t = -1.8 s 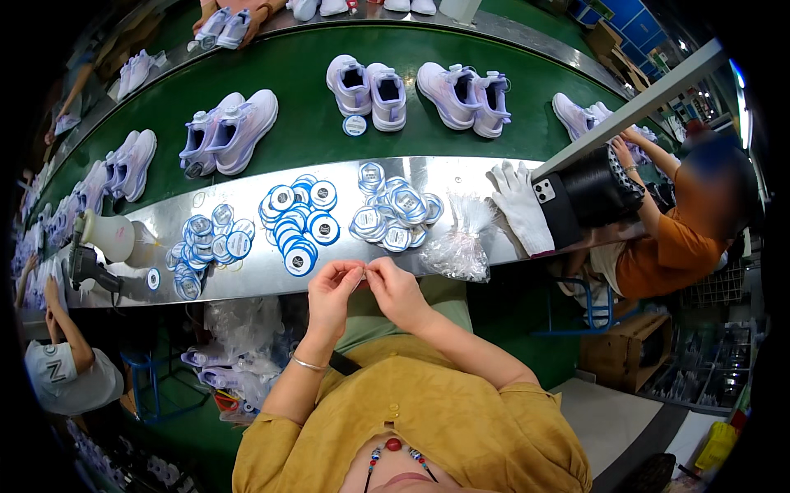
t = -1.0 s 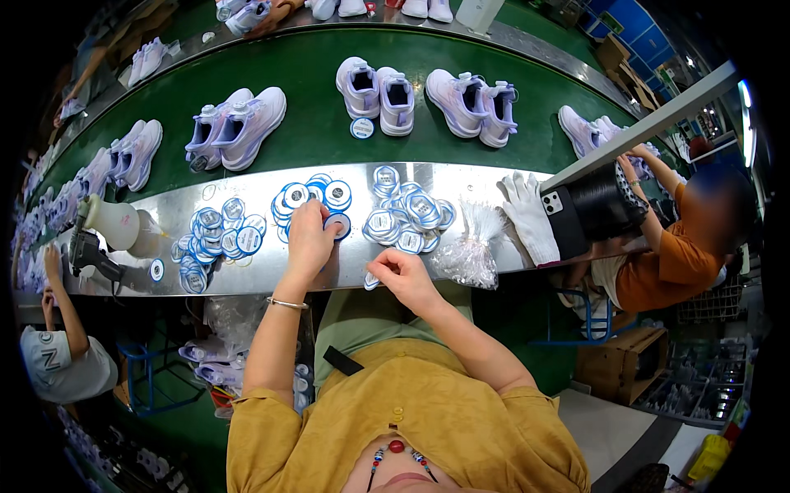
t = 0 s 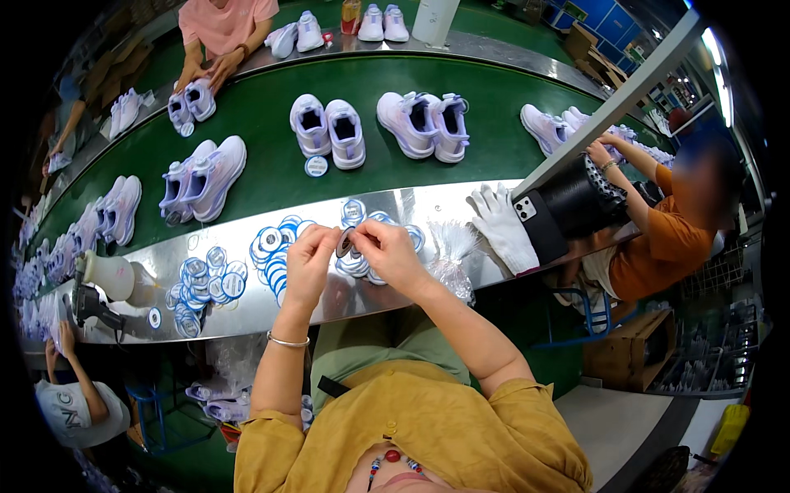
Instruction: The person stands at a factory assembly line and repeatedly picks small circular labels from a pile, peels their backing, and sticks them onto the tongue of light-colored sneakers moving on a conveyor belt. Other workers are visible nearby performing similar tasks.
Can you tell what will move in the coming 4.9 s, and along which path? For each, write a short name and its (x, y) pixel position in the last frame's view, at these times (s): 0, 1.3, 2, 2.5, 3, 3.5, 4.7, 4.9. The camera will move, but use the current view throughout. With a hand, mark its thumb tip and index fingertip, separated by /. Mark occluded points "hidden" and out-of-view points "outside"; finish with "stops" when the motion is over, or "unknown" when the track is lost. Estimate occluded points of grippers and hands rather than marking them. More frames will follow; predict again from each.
white and lavender sneaker: (407, 123) (418, 136) (409, 134) (410, 123) (400, 122) stops
small round blue-rimmed tag: hidden hidden hidden hidden (402, 191) hidden (377, 208) (380, 210)
round blue-rimmed tag with black center: (344, 243) (399, 177) hidden hidden hidden hidden hidden hidden
left hand: (336, 235)/(342, 239) (396, 171)/(396, 173) (389, 183)/(390, 186) (403, 173)/(403, 174) (393, 173)/(392, 173) (385, 177)/(390, 160) (380, 177)/(378, 159) (373, 170)/(367, 152)
right hand: (355, 236)/(359, 240) (437, 190)/(440, 190) (412, 188)/(411, 184) (411, 167)/(407, 161) (413, 168)/(411, 169) (398, 169)/(395, 166) (386, 178)/(389, 178) (388, 163)/(388, 164)

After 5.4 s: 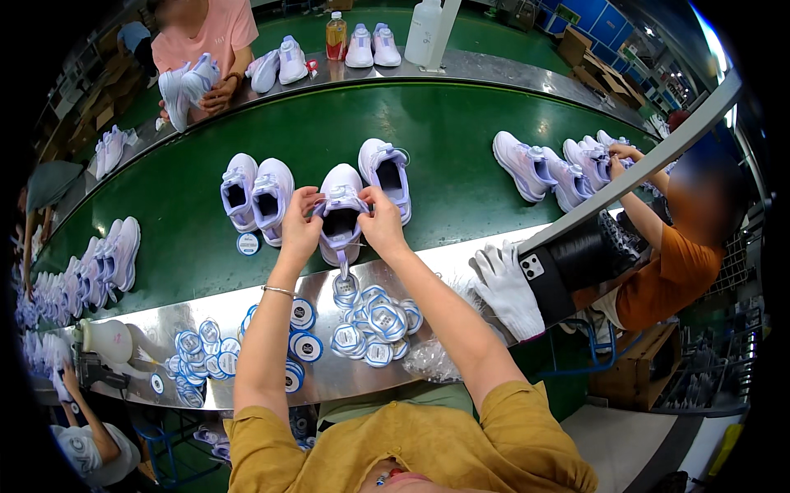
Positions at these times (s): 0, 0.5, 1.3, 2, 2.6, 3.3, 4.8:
white and lavender sneaker: (341, 212) (339, 211) (326, 207) (318, 207) (318, 206) (319, 203) (309, 205)
left hand: (317, 217)/(318, 190) (326, 216)/(335, 203) (326, 232)/(336, 219) (323, 234)/(329, 219) (325, 238)/(332, 222) (324, 235)/(329, 222) (311, 233)/(317, 222)
right hand: (364, 212)/(362, 197) (356, 221)/(353, 214) (337, 205)/(336, 204) (324, 214)/(325, 201) (328, 216)/(327, 199) (327, 213)/(324, 196) (312, 215)/(317, 203)

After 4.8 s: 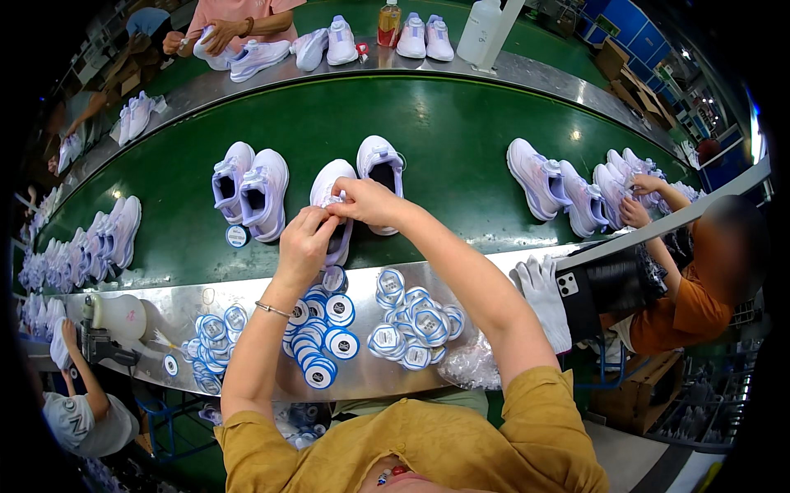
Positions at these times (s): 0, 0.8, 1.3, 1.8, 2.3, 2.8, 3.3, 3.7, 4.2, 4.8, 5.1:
white and lavender sneaker: (331, 201) (326, 201) (316, 203) (303, 206) (292, 194) (271, 196) stops
white and lavender sneaker: (380, 173) (380, 173) (380, 173) (380, 173) (350, 196) (352, 206) (340, 204) (329, 207) (321, 208) (311, 208) (305, 208)
left hand: (330, 228)/(337, 218) (326, 231)/(334, 223) (317, 234)/(323, 227) (302, 227)/(301, 218) (304, 233)/(301, 221) (344, 212)/(327, 186) (340, 210)/(340, 195) (340, 220)/(345, 207) (332, 225)/(339, 211) (324, 225)/(330, 212) (320, 226)/(325, 213)
right hand: (331, 210)/(337, 197) (322, 210)/(336, 197) (327, 216)/(324, 202) (317, 206)/(316, 191) (367, 236)/(357, 221) (379, 201)/(378, 180) (371, 207)/(364, 200) (352, 188)/(348, 186) (333, 201)/(331, 189) (323, 204)/(326, 187) (324, 204)/(319, 183)

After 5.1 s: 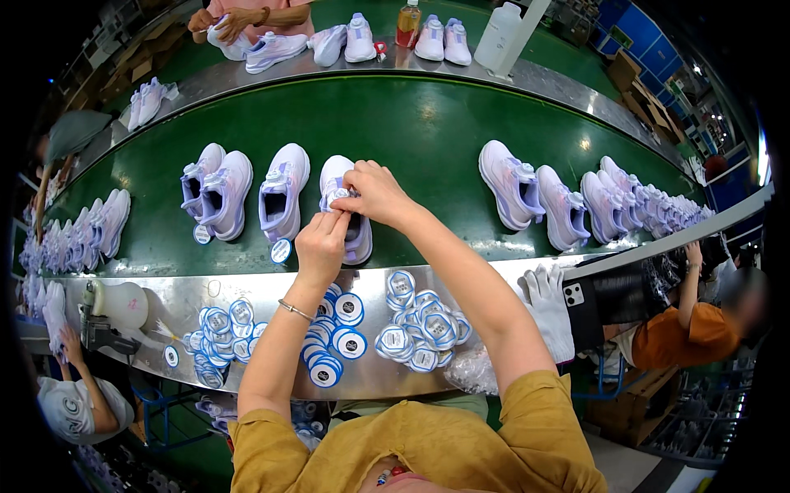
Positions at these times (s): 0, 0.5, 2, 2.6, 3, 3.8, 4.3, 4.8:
white and lavender sneaker: (343, 206) (337, 206) (315, 207) (306, 208) (301, 209) (294, 209) (288, 212) (283, 208)
left hand: (341, 225)/(347, 213) (335, 226)/(340, 212) (314, 224)/(319, 216) (303, 228)/(307, 217) (298, 229)/(301, 216) (291, 228)/(293, 220) (283, 229)/(286, 219) (297, 244)/(288, 229)
right hand: (345, 203)/(339, 182) (337, 201)/(319, 173) (316, 200)/(305, 170) (303, 205)/(294, 186) (295, 206)/(289, 176) (297, 201)/(283, 173) (289, 205)/(276, 174) (417, 206)/(420, 177)

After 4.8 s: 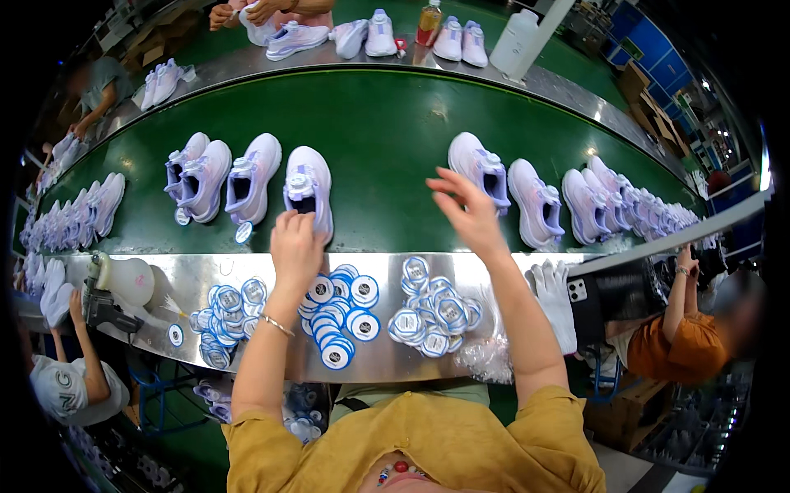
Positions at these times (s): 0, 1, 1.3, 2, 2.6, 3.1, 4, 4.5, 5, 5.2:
white and lavender sneaker: (307, 192) (258, 162) stops
thin clear plastic loop fastener: hidden (506, 246) (529, 273) (588, 252) (517, 315) (504, 305) (499, 328) (492, 318) (444, 348) (432, 360)
small round blue-rimmed tag: hidden hidden hidden hidden (475, 297) (487, 307) (483, 318) (486, 327) (443, 364) (434, 372)
left hand: (317, 228)/(309, 214) (506, 356)/(514, 330) (519, 352)/(528, 319) (531, 351)/(543, 322) (477, 307)/(472, 281) (487, 309)/(483, 299) (491, 317)/(485, 309) (484, 324)/(484, 321) (441, 357)/(440, 356) (430, 362)/(428, 362)
right hand: (438, 197)/(441, 170) (500, 263)/(502, 255) (532, 264)/(529, 264) (587, 260)/(584, 259) (522, 318)/(521, 317) (509, 312)/(507, 310) (509, 327)/(508, 328) (500, 325)/(502, 326) (453, 362)/(450, 355) (438, 366)/(432, 365)

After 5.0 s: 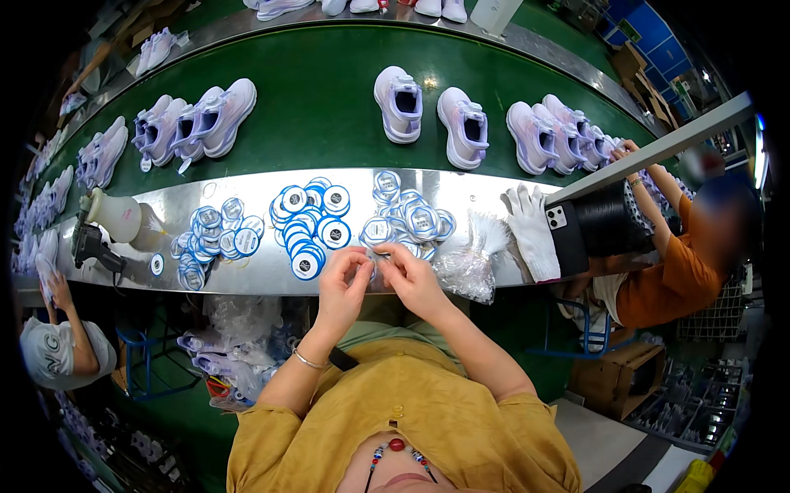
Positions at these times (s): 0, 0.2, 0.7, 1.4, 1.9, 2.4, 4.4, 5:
thin clear plastic loop fastener: (372, 254) (360, 265) (361, 263) (345, 244) (328, 221) (338, 199) (363, 114) (344, 113)
small round blue-rimmed tag: (372, 270) (363, 277) (365, 273) (353, 260) hidden hidden hidden hidden
round blue-rimmed tag with black center: (333, 233) (333, 233) (335, 231) (315, 230) (318, 233) (336, 216) (363, 128) hidden
left hand: (369, 263)/(368, 262) (358, 266)/(356, 266) (337, 237)/(324, 221) (314, 225)/(313, 221) (319, 227)/(321, 224) (337, 200)/(335, 201) (356, 115)/(360, 115) (344, 122)/(345, 100)
right hand: (381, 267)/(378, 262) (366, 270)/(361, 271) (364, 263)/(365, 270) (348, 244)/(355, 252) (335, 225)/(342, 234) (347, 208)/(347, 201) (369, 110)/(370, 113) (346, 112)/(352, 111)

